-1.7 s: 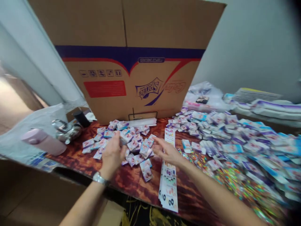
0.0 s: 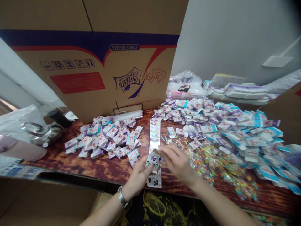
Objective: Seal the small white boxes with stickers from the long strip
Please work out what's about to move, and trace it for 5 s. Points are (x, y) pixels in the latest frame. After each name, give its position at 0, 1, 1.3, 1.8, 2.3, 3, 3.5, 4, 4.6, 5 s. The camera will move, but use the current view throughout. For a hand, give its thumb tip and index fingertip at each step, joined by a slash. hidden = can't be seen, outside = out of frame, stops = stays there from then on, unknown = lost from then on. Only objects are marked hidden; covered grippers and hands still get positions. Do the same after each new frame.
colorful nail sticker strip: (154, 161) (157, 156) (157, 156) (156, 153) (154, 160) (148, 171) (147, 170) (152, 184) (153, 152) (151, 148)
left hand: (156, 163)/(158, 157) (160, 167)/(160, 161) (162, 168)/(160, 163) (156, 160)/(159, 161) (156, 160)/(157, 155) (152, 157)/(153, 153) (154, 164)/(153, 154) (154, 164)/(152, 155) (146, 154)/(152, 154) (156, 164)/(156, 155)
right hand: (163, 155)/(157, 149) (162, 140)/(157, 137) (160, 140)/(155, 137) (160, 139)/(156, 135) (163, 155)/(156, 150) (159, 190)/(151, 189) (160, 188)/(153, 187) (159, 170)/(153, 164) (156, 158)/(158, 163) (154, 158)/(159, 163)

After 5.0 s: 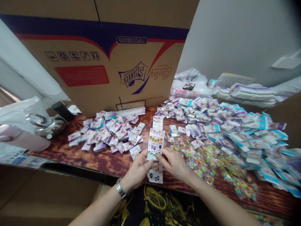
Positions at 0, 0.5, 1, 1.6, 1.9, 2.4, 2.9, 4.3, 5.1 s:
colorful nail sticker strip: (156, 145) (159, 144) (159, 148) (161, 145) (161, 145) (157, 153) (152, 157) (156, 158) (156, 158)
left hand: (160, 161)/(160, 152) (159, 163)/(159, 151) (157, 159)/(155, 157) (149, 153)/(153, 149) (152, 156)/(152, 148) (156, 155)/(156, 156) (152, 150)/(153, 151) (157, 157)/(156, 161) (156, 156)/(155, 158)
right hand: (158, 155)/(162, 160) (159, 153)/(159, 158) (161, 147)/(160, 137) (162, 143)/(161, 137) (161, 143)/(161, 137) (160, 147)/(157, 142) (161, 165)/(152, 161) (159, 156)/(160, 162) (160, 155)/(161, 160)

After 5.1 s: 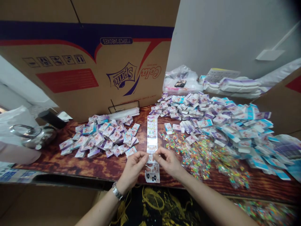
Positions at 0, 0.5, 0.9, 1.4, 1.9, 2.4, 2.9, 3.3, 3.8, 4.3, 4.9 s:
colorful nail sticker strip: (150, 158) (150, 157) (151, 157) (142, 161) (151, 157) (150, 158) (150, 158) (154, 159) (162, 159) stops
left hand: (150, 156)/(150, 158) (152, 161)/(151, 155) (151, 155)/(149, 157) (137, 152)/(136, 158) (142, 158)/(151, 151) (146, 155)/(149, 145) (147, 156)/(151, 147) (150, 157)/(152, 149) (158, 162)/(159, 154) (160, 164)/(160, 155) (163, 164)/(158, 151)
right hand: (154, 155)/(155, 160) (154, 153)/(155, 158) (154, 153)/(155, 158) (159, 153)/(158, 157) (155, 151)/(154, 153) (150, 162)/(146, 162) (155, 157)/(152, 160) (191, 179)/(189, 182) (198, 196)/(202, 201) (204, 193)/(203, 193) (167, 160)/(166, 164)

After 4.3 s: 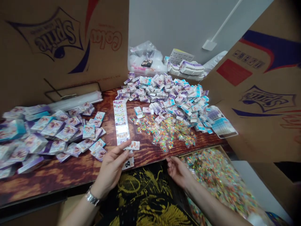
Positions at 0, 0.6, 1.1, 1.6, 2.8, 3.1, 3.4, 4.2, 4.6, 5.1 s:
colorful nail sticker strip: (133, 146) (132, 147) (135, 141) (149, 121) (133, 118) (132, 119) (132, 124) (131, 142) (134, 147) (132, 147)
small white box with blue end: (139, 112) (139, 112) (139, 112) hidden (128, 120) (131, 130) (125, 146) (123, 154) (124, 158) (126, 157)
left hand: (131, 151)/(131, 142) (133, 150)/(127, 139) (133, 139)/(133, 143) (140, 111)/(144, 108) (124, 128)/(126, 116) (130, 139)/(134, 129) (131, 151)/(130, 138) (121, 164)/(124, 147) (123, 167)/(126, 150) (125, 164)/(127, 147)
right hand: (170, 159)/(169, 160) (138, 145)/(137, 148) (136, 140)/(136, 143) (152, 120)/(150, 120) (133, 120)/(134, 120) (131, 119)/(132, 119) unknown

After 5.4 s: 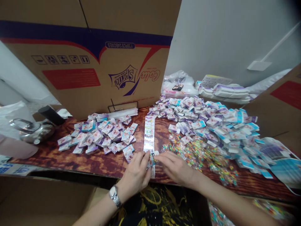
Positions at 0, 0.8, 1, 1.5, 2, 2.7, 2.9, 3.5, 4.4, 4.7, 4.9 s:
small white box with blue end: (151, 161) (152, 159) (152, 160) (153, 158) (151, 160) (150, 156) (146, 157) hidden hidden hidden hidden
colorful nail sticker strip: (149, 163) (149, 163) (149, 163) (149, 163) (149, 163) (149, 163) (149, 163) (149, 163) (144, 162) (149, 157) (150, 154)
left hand: (149, 167)/(152, 152) (148, 164)/(153, 151) (148, 165)/(152, 151) (150, 165)/(154, 155) (148, 164)/(151, 154) (148, 162)/(147, 147) (144, 163)/(144, 147) (143, 155)/(146, 145) (140, 144)/(146, 146) (144, 152)/(151, 156) (152, 162)/(155, 161)
right hand: (163, 163)/(153, 159) (155, 158)/(155, 154) (157, 161)/(154, 158) (157, 159)/(154, 151) (156, 158)/(152, 156) (155, 161)/(149, 152) (151, 164)/(146, 153) (149, 144)/(149, 129) (152, 173)/(142, 172) (157, 152)/(150, 147) (157, 146)/(150, 141)

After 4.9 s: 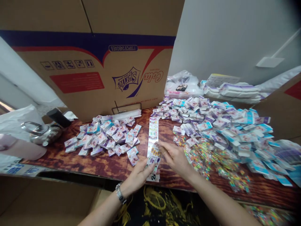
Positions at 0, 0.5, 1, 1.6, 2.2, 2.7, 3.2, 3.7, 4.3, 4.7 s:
small white printed box: hidden hidden hidden hidden hidden hidden (167, 142) (176, 171) (176, 179) (177, 177)
left hand: (157, 166)/(159, 165) (148, 157)/(154, 156) (154, 161)/(155, 155) (150, 161)/(150, 156) (156, 161)/(159, 156) unknown
right hand: (161, 150)/(155, 144) (157, 169)/(148, 162) (156, 158)/(155, 153) (186, 133)/(184, 135) (154, 109)/(154, 106) (163, 117)/(162, 116) (167, 142)/(167, 142) (194, 132)/(195, 131) (189, 131)/(190, 128) (197, 127)/(197, 123)

